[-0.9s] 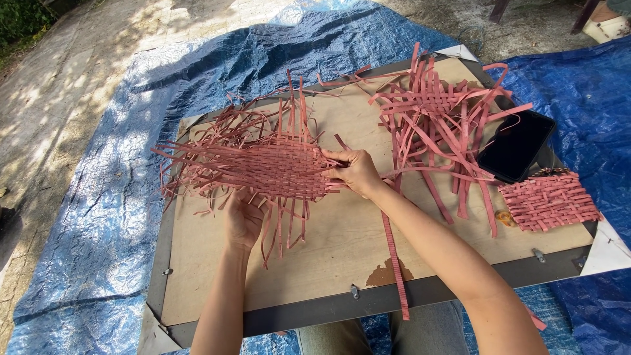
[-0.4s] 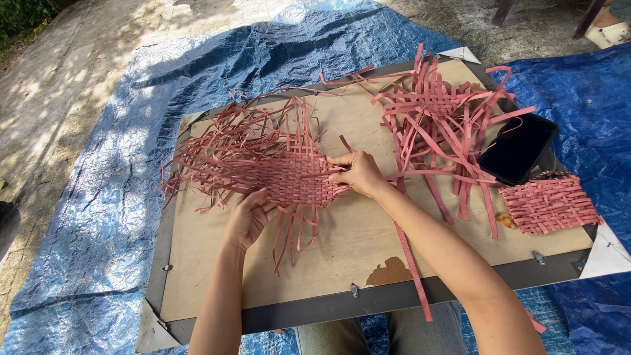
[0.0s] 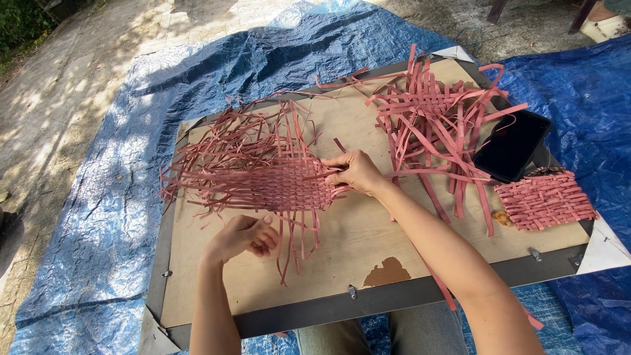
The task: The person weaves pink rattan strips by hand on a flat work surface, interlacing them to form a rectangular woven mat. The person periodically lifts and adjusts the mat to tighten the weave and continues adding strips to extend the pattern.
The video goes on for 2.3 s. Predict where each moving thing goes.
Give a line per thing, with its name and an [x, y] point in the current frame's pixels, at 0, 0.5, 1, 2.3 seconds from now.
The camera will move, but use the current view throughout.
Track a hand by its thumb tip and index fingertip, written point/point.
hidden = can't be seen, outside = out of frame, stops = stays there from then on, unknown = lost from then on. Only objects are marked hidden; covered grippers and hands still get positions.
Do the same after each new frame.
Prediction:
pink woven rattan mat with long loose ends: [284, 185] [298, 199] [298, 206] [294, 210]
left hand: [273, 215]/[277, 240] [296, 175]/[298, 168] [318, 181]/[316, 179] [315, 182]/[311, 182]
right hand: [324, 185]/[321, 162] [322, 191]/[312, 171] [322, 196]/[314, 178] [334, 209]/[339, 203]

